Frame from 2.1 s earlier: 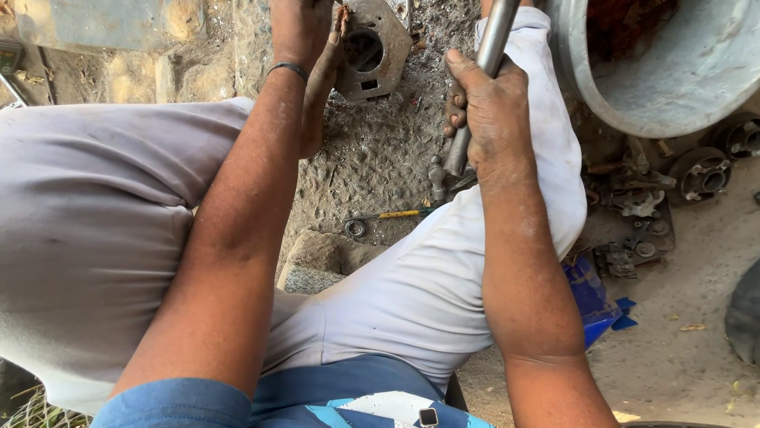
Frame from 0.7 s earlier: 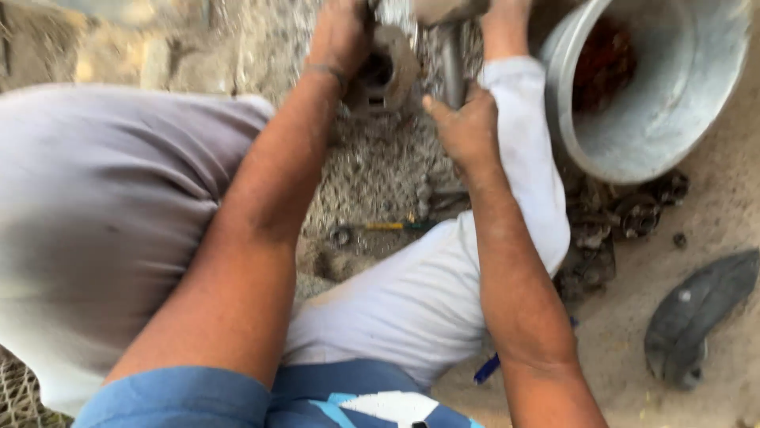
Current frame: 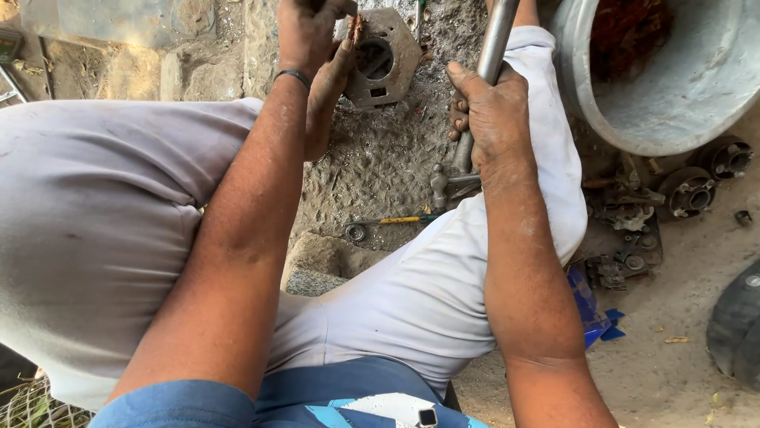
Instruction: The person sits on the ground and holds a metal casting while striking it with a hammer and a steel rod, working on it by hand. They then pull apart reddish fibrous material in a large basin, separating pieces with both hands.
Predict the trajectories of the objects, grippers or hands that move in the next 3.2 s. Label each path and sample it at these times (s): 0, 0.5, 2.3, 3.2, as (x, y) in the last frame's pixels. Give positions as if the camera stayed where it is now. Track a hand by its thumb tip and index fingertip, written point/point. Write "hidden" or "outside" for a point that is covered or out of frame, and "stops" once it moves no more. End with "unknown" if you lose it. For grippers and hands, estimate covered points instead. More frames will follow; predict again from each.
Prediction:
steel-handled sledgehammer: (493, 48) (522, 46) (495, 42) outside
steel rod chisel: (361, 5) (360, 8) (346, 12) outside
right hand: (455, 72)/(466, 82) (487, 66)/(497, 73) (451, 71)/(466, 79) (486, 24)/(510, 4)

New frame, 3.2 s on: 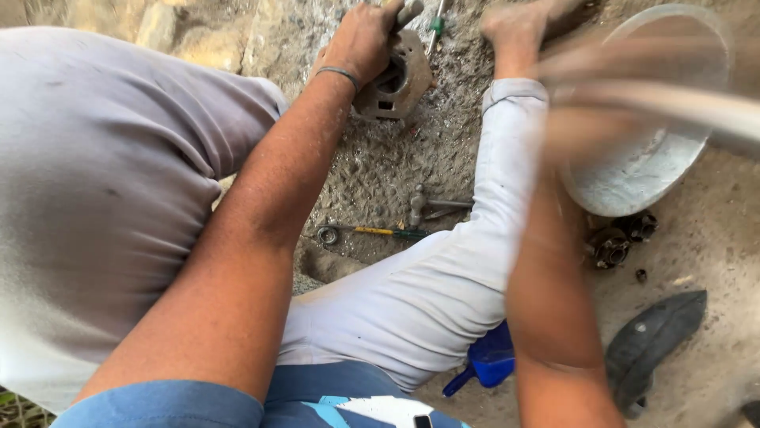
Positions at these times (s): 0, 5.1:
steel-handled sledgehammer: (689, 107) (463, 57)
right hand: (498, 72)/(519, 60) (439, 103)/(456, 98)

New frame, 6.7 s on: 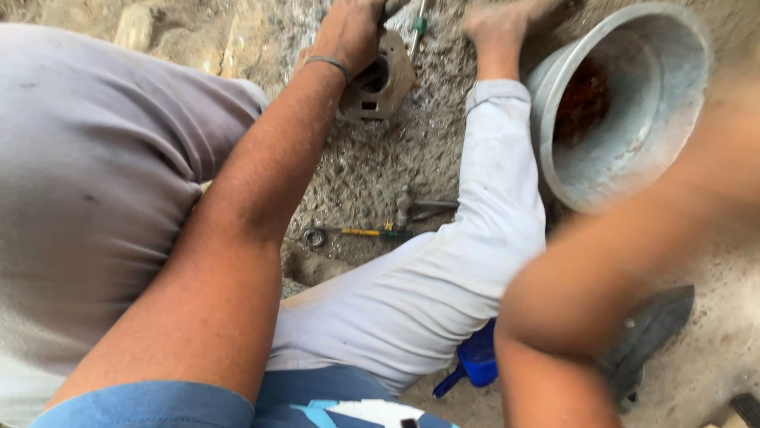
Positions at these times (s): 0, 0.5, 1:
steel-handled sledgehammer: (510, 89) (488, 85) (488, 88)
steel rod chisel: (391, 8) (342, 10) (330, 18)
left hand: (382, 26)/(384, 8) (357, 9)/(352, 5) (358, 20)/(352, 10)
right hand: (510, 15)/(524, 22) (447, 117)/(456, 128) (451, 113)/(463, 125)

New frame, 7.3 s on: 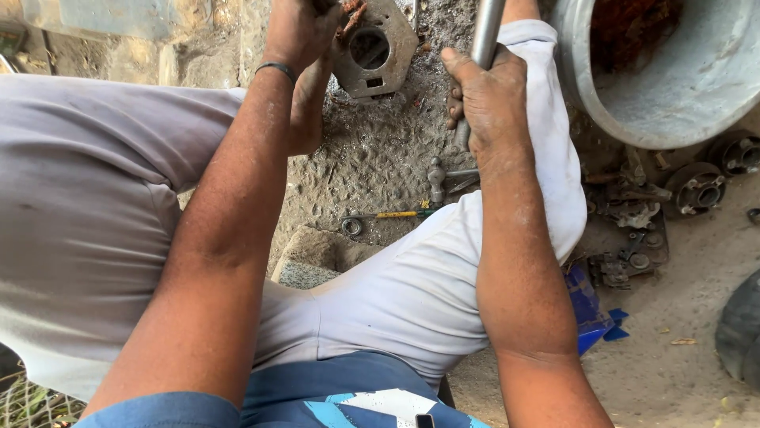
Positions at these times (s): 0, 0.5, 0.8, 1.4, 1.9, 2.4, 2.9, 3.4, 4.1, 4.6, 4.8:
steel-handled sledgehammer: (487, 30) (485, 30) (479, 30) (418, 20) outside outside (418, 27) outside (494, 19) (485, 31) (485, 37)
steel rod chisel: (322, 6) (320, 8) (324, 18) (349, 6) (364, 1) outside (347, 4) (369, 73) (392, 143) stops
left hand: (338, 3)/(334, 1) (338, 8)/(333, 10) (345, 16)/(341, 9) (363, 15)/outside (374, 24)/(380, 2) (371, 12)/outside (365, 18)/outside unknown
right hand: (447, 53)/(458, 59) (445, 55)/(458, 61) (441, 58)/(454, 63) (416, 80)/(427, 66) (430, 18)/(449, 18) outside (425, 98)/(438, 89) (450, 54)/(468, 64) (453, 48)/(458, 61) stops

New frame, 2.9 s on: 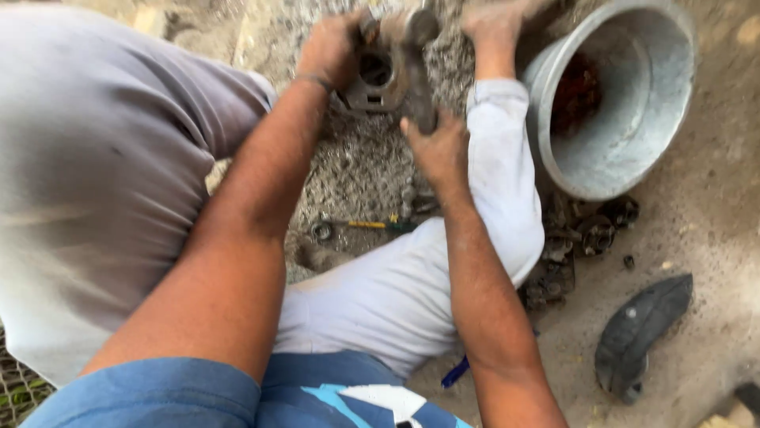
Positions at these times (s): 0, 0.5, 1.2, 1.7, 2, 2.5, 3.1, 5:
steel-handled sledgehammer: (414, 62) (491, 55) (485, 73) (477, 80) (476, 85) (478, 82) (482, 87) (474, 67)
steel rod chisel: (367, 26) (371, 90) (375, 158) (375, 158) (375, 158) (375, 158) (379, 164) (372, 42)
right hand: (410, 123)/(421, 119) (444, 91)/(455, 103) (449, 88)/(448, 99) (448, 89)/(447, 101) (448, 90)/(448, 103) (451, 86)/(450, 100) (457, 85)/(457, 100) (430, 88)/(443, 95)

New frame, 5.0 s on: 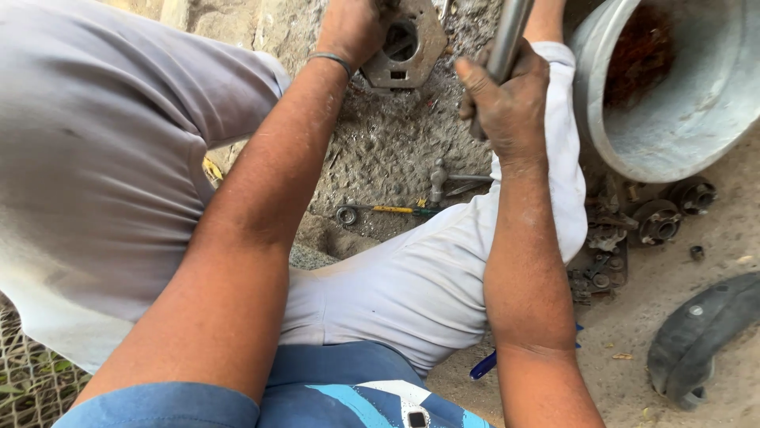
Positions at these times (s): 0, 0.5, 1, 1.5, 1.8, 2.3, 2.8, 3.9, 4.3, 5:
steel-handled sledgehammer: (509, 30) (464, 7) (431, 41) (484, 30) (493, 30) (491, 41) (469, 53) (431, 78) (431, 78) hidden
steel rod chisel: (387, 7) outside outside outside outside outside (477, 159) stops
large metal basin: (677, 71) (677, 71) (677, 71) (677, 71) (677, 71) (677, 71) (677, 71) (683, 84) (671, 17) outside
bundle of reddish copper wire: (389, 8) (389, 8) (389, 8) (389, 8) (389, 8) (389, 8) outside outside outside outside
left hand: (403, 1)/outside (406, 15)/(403, 2) (399, 20)/outside outside outside outside (382, 50)/(373, 42) outside outside outside
right hand: (458, 58)/(474, 65) (446, 70)/(460, 65) (433, 88)/(448, 82) (442, 74)/(459, 83) (449, 69)/(464, 82) (445, 72)/(457, 78) (436, 86)/(450, 89) (636, 69)/(595, 55) (606, 42)/(604, 45) (460, 68)/(454, 74)

